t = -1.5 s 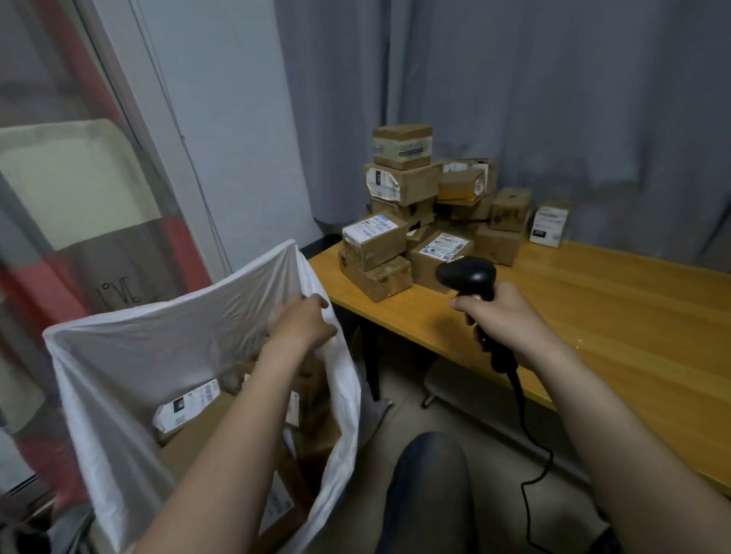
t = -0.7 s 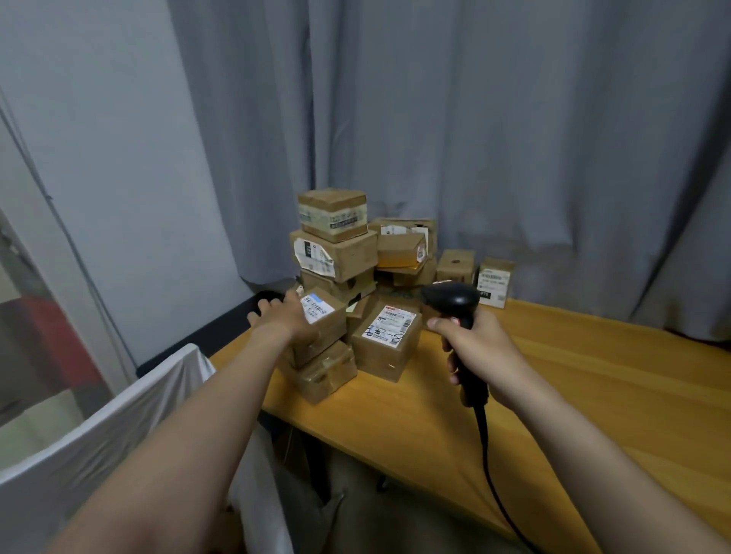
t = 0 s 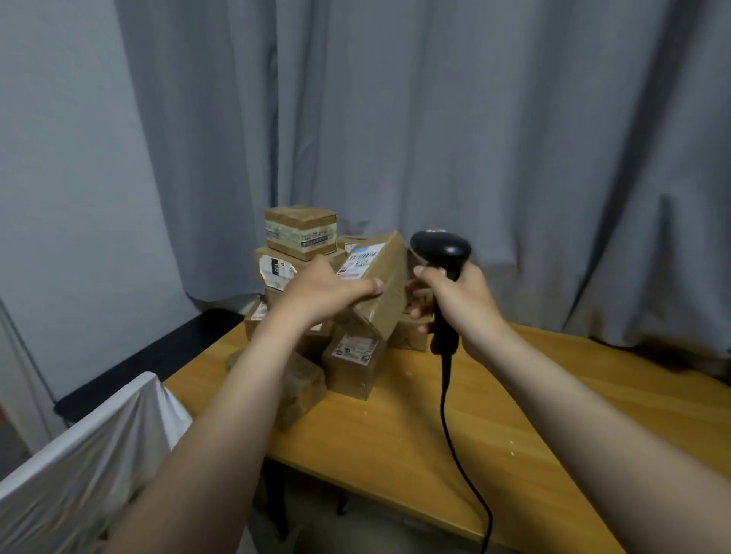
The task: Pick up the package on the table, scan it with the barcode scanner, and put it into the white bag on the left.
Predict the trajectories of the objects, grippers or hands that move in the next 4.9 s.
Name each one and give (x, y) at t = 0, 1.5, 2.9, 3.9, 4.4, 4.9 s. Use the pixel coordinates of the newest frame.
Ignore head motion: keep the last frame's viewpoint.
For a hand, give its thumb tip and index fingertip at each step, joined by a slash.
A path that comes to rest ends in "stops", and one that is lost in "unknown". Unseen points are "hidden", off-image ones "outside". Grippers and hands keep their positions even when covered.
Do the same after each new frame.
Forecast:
black corded barcode scanner: (443, 272) outside (399, 479) (401, 469) (478, 395) (479, 371)
cardboard box with blue-marked label: (373, 282) (446, 329) outside outside stops
cardboard box with red-marked, scribbled label: (355, 359) (355, 359) (355, 359) (355, 359) (355, 359) (367, 347)
left hand: (386, 282)/(345, 269) (482, 371)/(412, 336) outside outside/(128, 484) (357, 434)/(330, 386) (391, 374)/(355, 343)
right hand: (418, 269)/(420, 275) (659, 418)/(699, 481) (359, 498)/(366, 495) (365, 484)/(369, 483) (448, 397)/(451, 399) (454, 365)/(458, 367)

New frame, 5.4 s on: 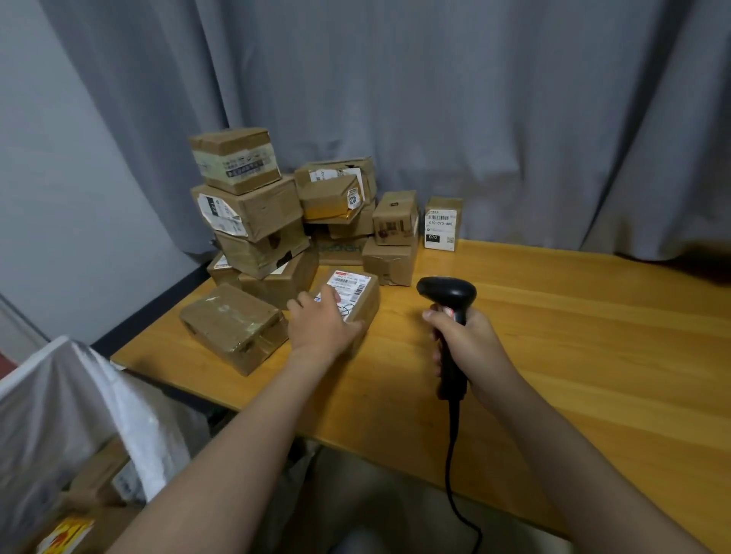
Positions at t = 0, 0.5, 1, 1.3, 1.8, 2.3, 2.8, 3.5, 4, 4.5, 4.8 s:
black corded barcode scanner: (451, 318) (495, 420) (529, 541) outside outside outside (378, 485) (290, 474) (284, 475) (295, 470) (315, 448)
cardboard box with red-marked, scribbled label: (347, 302) (397, 397) (417, 508) (387, 503) (295, 478) (299, 479) (159, 508) outside (12, 542) (21, 532) outside
left hand: (363, 322)/(332, 298) (425, 437)/(384, 398) outside/(369, 503) outside/(341, 541) outside/(267, 537) outside/(273, 535) outside outside outside outside (66, 498)/(37, 458)
right hand: (423, 313)/(427, 322) (460, 419)/(466, 418) (486, 525)/(485, 524) outside/(488, 551) outside outside (331, 491)/(345, 473) (250, 489)/(265, 478) (246, 491)/(256, 478) (256, 487)/(265, 473) (273, 463)/(285, 450)

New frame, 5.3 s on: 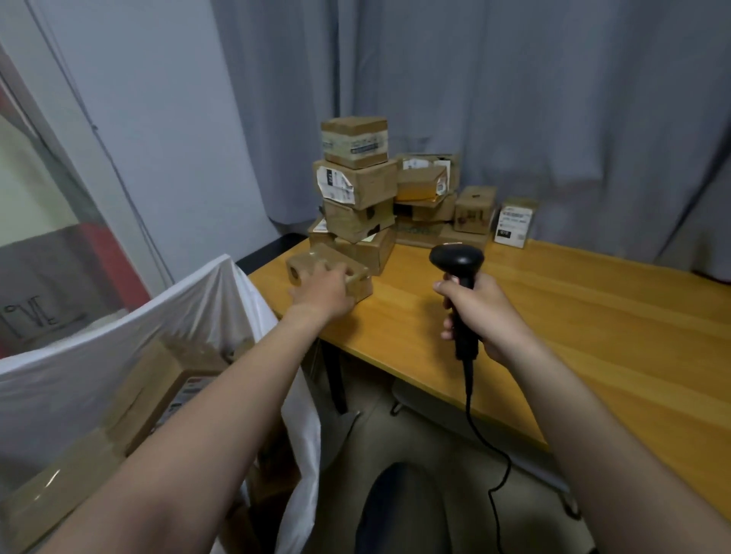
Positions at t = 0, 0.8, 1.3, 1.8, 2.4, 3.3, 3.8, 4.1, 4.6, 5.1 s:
black corded barcode scanner: (460, 281) (475, 281) (545, 298) (617, 284) (629, 302) (573, 341) (570, 327) (488, 346) (409, 377) (421, 377)
long taped cardboard box marked 4-12: (329, 274) (339, 284) (440, 296) (522, 300) (476, 282) (402, 239) (394, 256) (346, 309) (245, 412) (227, 493)
left hand: (354, 299)/(352, 274) (383, 309)/(382, 296) (467, 273)/(446, 247) (526, 244)/(495, 282) (468, 278)/(415, 272) (402, 278)/(384, 253) (390, 295)/(373, 267) (342, 345)/(304, 285) (206, 445)/(209, 367) (198, 486)/(246, 438)
right hand: (431, 281)/(437, 282) (450, 282)/(455, 279) (508, 299)/(515, 290) (572, 290)/(569, 264) (581, 296)/(573, 307) (531, 344)/(532, 368) (528, 327)/(527, 340) (454, 351)/(453, 357) (377, 386)/(380, 388) (392, 384)/(393, 388)

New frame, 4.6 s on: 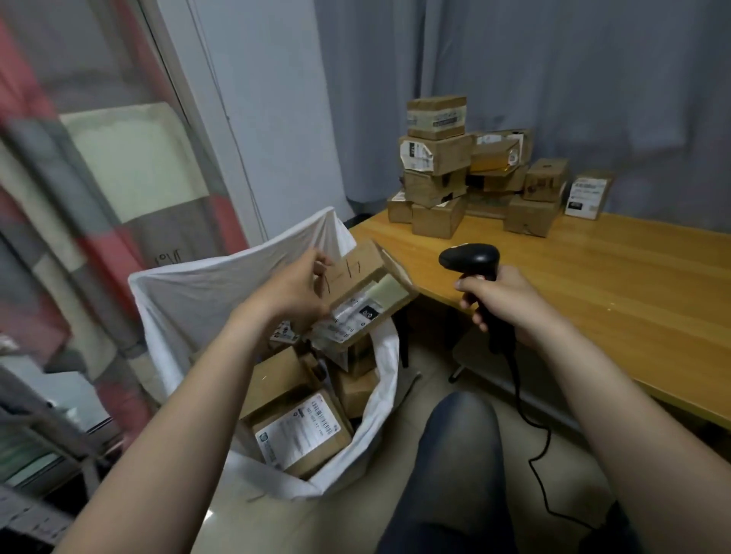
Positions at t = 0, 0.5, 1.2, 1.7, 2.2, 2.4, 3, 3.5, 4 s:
black corded barcode scanner: (480, 279) (489, 281) (481, 291) (543, 233) (548, 116) (535, 104) (521, 113) (529, 119) (592, 65)
long taped cardboard box marked 4-12: (359, 294) (335, 365) (339, 372) (322, 359) stops
small cardboard box with printed white tape: (436, 117) (436, 117) (436, 117) (436, 117) (436, 117) (436, 117) (443, 113) (447, 114) (523, 65)
left hand: (331, 314)/(334, 265) (315, 358)/(346, 334) (318, 365)/(329, 339) (411, 276)/(412, 253) (445, 147)/(437, 122) (450, 122)/(426, 98) (458, 111)/(427, 89) (457, 108)/(433, 88) (517, 18)/(506, 65)
right hand: (454, 283)/(456, 288) (465, 285)/(466, 290) (459, 295)/(461, 300) (516, 233)/(521, 243) (522, 123)/(528, 124) (511, 110)/(518, 103) (502, 118)/(506, 115) (508, 124)/(513, 123) (565, 72)/(568, 64)

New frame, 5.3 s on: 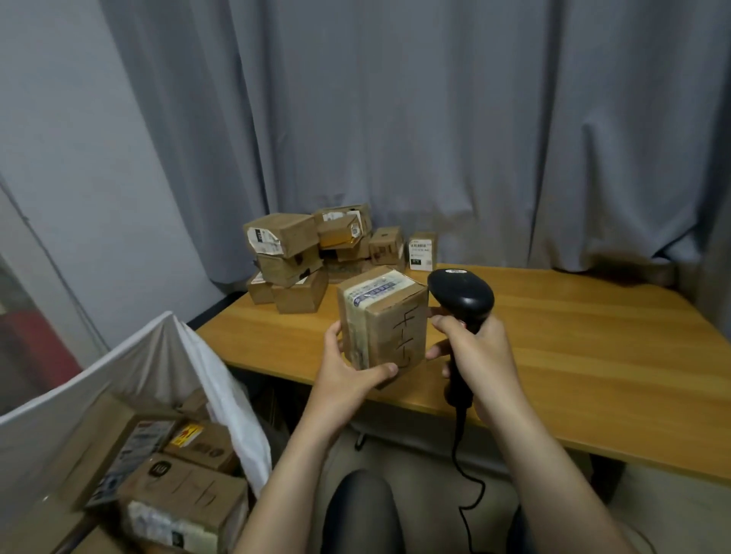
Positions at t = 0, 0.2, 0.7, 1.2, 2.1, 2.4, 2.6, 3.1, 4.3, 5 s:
black corded barcode scanner: (461, 316) (465, 327) (456, 346) (445, 329) (361, 235) (348, 191) (345, 229) (357, 232) (303, 337) (306, 344)
small cardboard box with printed white tape: (384, 322) (386, 347) (395, 372) (390, 353) (336, 265) (305, 217) (276, 215) (288, 207) (149, 415) (194, 416)
left hand: (395, 368)/(349, 316) (382, 405)/(349, 333) (354, 373)/(361, 352) (355, 364)/(360, 359) (334, 265)/(340, 278) (308, 238)/(298, 233) (287, 237)/(267, 228) (294, 231)/(274, 222) (166, 426)/(139, 410) (202, 420)/(199, 406)
right hand: (435, 317)/(435, 313) (436, 322)/(436, 321) (428, 342)/(425, 340) (416, 331)/(424, 326) (346, 245)/(344, 243) (331, 195)/(335, 204) (324, 233)/(336, 245) (336, 238)/(347, 251) (278, 341)/(288, 341) (282, 349)/(291, 353)

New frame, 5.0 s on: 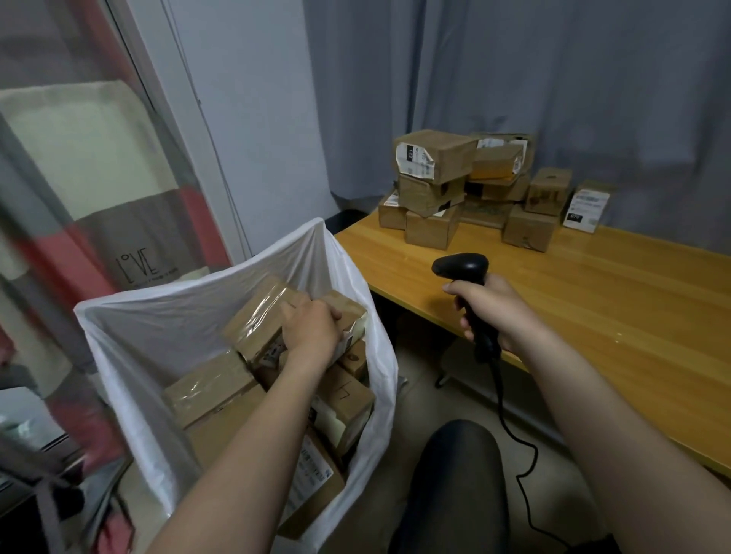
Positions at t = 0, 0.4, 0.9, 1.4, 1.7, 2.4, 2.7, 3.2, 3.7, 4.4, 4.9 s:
black corded barcode scanner: (469, 288) (497, 277) (560, 185) (528, 143) (485, 149) (516, 125) (573, 131) (591, 244) (621, 259) (623, 256) (633, 236)
cardboard box with peeling 122 label: (435, 155) (435, 155) (435, 155) (442, 147) (433, 146) (463, 125) (510, 177) (556, 284) (567, 287) (576, 285) (560, 290)
left hand: (341, 329)/(338, 315) (357, 315)/(344, 300) (446, 212)/(420, 184) (429, 160)/(421, 131) (414, 169)/(392, 130) (445, 163)/(427, 117) (504, 211)/(484, 185) (534, 288)/(524, 278) (535, 280)/(557, 258) (556, 295)/(562, 270) (547, 296)/(547, 254)
right hand: (442, 287)/(449, 293) (468, 274)/(473, 281) (533, 176)/(534, 190) (506, 140)/(510, 142) (464, 148)/(472, 142) (493, 129)/(509, 116) (544, 136)/(549, 127) (565, 253)/(560, 257) (594, 262)/(584, 265) (598, 259)/(588, 263) (602, 231)/(601, 235)

